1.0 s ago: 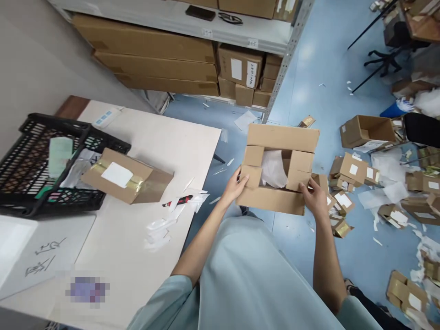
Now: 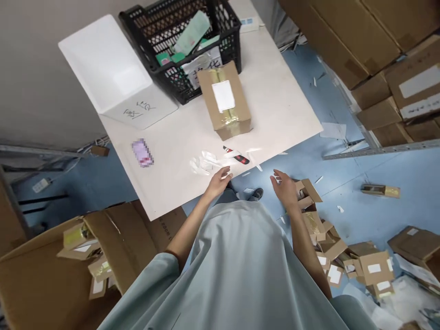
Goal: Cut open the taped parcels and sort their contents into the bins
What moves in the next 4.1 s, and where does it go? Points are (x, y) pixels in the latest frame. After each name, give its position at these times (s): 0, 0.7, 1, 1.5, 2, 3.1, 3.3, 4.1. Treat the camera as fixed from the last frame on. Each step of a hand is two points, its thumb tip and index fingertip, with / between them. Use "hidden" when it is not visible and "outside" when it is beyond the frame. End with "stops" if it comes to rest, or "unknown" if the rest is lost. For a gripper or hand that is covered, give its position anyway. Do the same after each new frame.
yellow-taped cardboard parcel with white labels: (225, 101) (225, 101) (225, 101) (212, 112) (211, 112) (181, 144) (180, 143) (202, 130)
red and black utility knife: (237, 156) (237, 156) (237, 156) (237, 156) (237, 156) (229, 156) (228, 157) (251, 118)
left hand: (233, 173)/(231, 167) (195, 149)/(195, 144) (214, 127)/(212, 124) (194, 128)/(180, 128) (213, 133)/(210, 136) (168, 162)/(161, 158) (167, 162)/(161, 158) (188, 145)/(182, 142)
right hand: (271, 177)/(271, 171) (232, 141)/(233, 138) (243, 117)/(245, 120) (226, 129)/(228, 135) (233, 100)/(234, 88) (238, 158)/(235, 156) (238, 159)/(235, 158) (227, 118)/(229, 119)

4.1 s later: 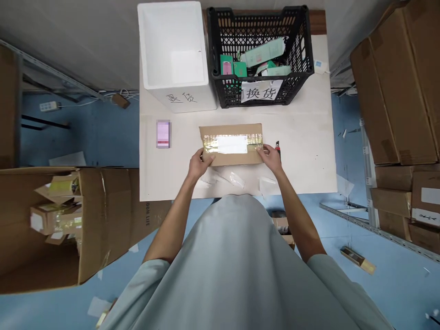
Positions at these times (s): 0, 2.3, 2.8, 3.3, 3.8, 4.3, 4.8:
yellow-taped cardboard parcel with white labels: (232, 145) (225, 174) (232, 163) (234, 160) (228, 160) (227, 156) (225, 160)
left hand: (214, 156)/(208, 148) (196, 188)/(196, 174) (211, 183)/(205, 163) (207, 168)/(207, 162) (194, 172)/(199, 169) (197, 173)/(199, 170) (195, 162)/(197, 162)
right hand: (259, 147)/(260, 146) (246, 188)/(249, 184) (254, 183)/(261, 163) (260, 165)/(257, 160) (256, 169)/(252, 168) (251, 170)/(253, 169) (250, 158)/(252, 160)

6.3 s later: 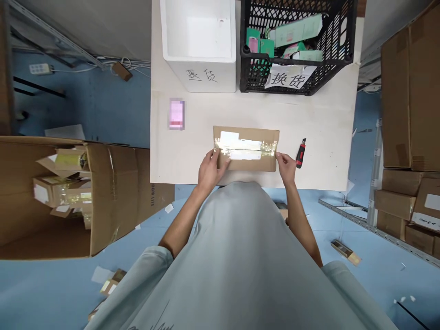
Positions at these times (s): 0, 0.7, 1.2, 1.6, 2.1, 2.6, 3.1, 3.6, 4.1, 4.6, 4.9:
yellow-taped cardboard parcel with white labels: (245, 149) (227, 145) (246, 162) (245, 164) (247, 140) (247, 140) (248, 140) (245, 138) (226, 146) stops
red and black utility knife: (300, 153) (300, 153) (300, 153) (300, 153) (300, 153) (305, 143) (295, 144) (286, 143) (263, 144) (225, 150) (223, 149)
left hand: (229, 160)/(222, 148) (195, 149)/(195, 151) (218, 167)/(212, 167) (220, 174)/(213, 173) (222, 140)/(217, 140) (222, 141)/(217, 143) (219, 142)/(217, 144) (216, 141)/(215, 139) (203, 151)/(202, 143) (204, 152)/(208, 145) (204, 152)/(208, 145)
right hand: (278, 151)/(275, 154) (240, 148)/(243, 152) (273, 169)/(275, 175) (272, 176)/(276, 181) (276, 142)/(278, 146) (292, 142)/(290, 147) (293, 152)/(292, 152) (279, 147)/(277, 147) (255, 152)/(258, 150) (213, 152)/(226, 150) (212, 151)/(225, 148)

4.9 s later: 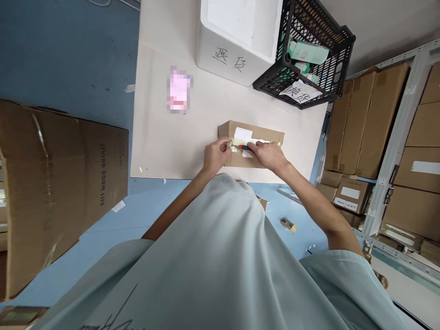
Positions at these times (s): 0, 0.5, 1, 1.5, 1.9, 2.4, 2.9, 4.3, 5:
yellow-taped cardboard parcel with white labels: (251, 145) (254, 145) (254, 144) (251, 144) (251, 145) (251, 146) (243, 145) (264, 149) (263, 147)
red and black utility knife: (245, 148) (248, 148) (286, 152) (263, 147) (278, 149) (280, 155) (272, 157) (291, 157) (253, 161)
left hand: (228, 148)/(233, 141) (229, 147)/(231, 140) (229, 147)/(229, 140) (230, 145)/(227, 139) (230, 146)/(228, 139) (231, 146)/(229, 140) (218, 145)/(217, 138) (241, 141)/(241, 130) (250, 138)/(249, 125)
right hand: (247, 151)/(251, 148) (254, 149)/(252, 147) (289, 153)/(288, 156) (271, 148)/(258, 144) (283, 154)/(278, 153) (281, 157)/(275, 155) (271, 155)/(265, 155) (291, 160)/(286, 156) (249, 163)/(250, 153)

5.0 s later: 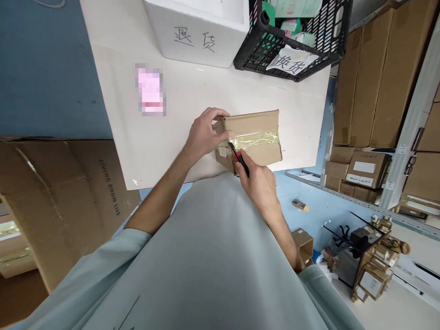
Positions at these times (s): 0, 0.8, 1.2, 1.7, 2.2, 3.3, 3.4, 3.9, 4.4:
yellow-taped cardboard parcel with white labels: (250, 140) (271, 138) (289, 132) (273, 136) (274, 136) (274, 137) (272, 137) stops
red and black utility knife: (239, 159) (298, 150) (304, 146) (296, 148) (296, 143) (299, 153) (294, 150) (303, 153) (254, 150)
left hand: (232, 132)/(230, 117) (278, 138)/(273, 113) (312, 131)/(307, 112) (295, 137)/(291, 123) (296, 136)/(293, 121) (298, 138)/(295, 123) (298, 139)/(296, 124) (288, 129)/(286, 115) (252, 127)/(251, 120)
right hand: (234, 163)/(236, 149) (301, 145)/(293, 142) (309, 139)/(298, 141) (298, 147)/(293, 141) (300, 145)/(296, 139) (302, 158)/(299, 149) (297, 156)/(295, 147) (303, 157)/(303, 148) (256, 154)/(255, 144)

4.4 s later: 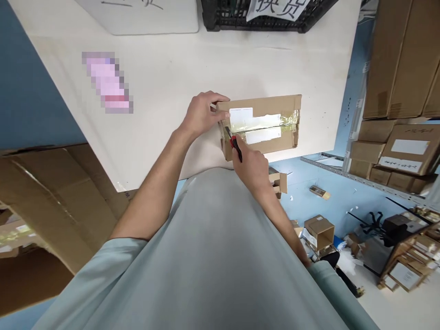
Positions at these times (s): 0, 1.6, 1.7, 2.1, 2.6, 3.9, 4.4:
yellow-taped cardboard parcel with white labels: (261, 126) (251, 129) (247, 129) (245, 131) (254, 129) (207, 118) (237, 123)
red and black utility knife: (234, 143) hidden hidden (282, 132) (286, 130) (256, 126) (280, 125)
left hand: (230, 112)/(231, 102) (213, 113)/(208, 101) (210, 113)/(202, 102) (206, 110)/(190, 101) (242, 138)/(224, 117) (172, 144)/(169, 122) (194, 140)/(195, 131)

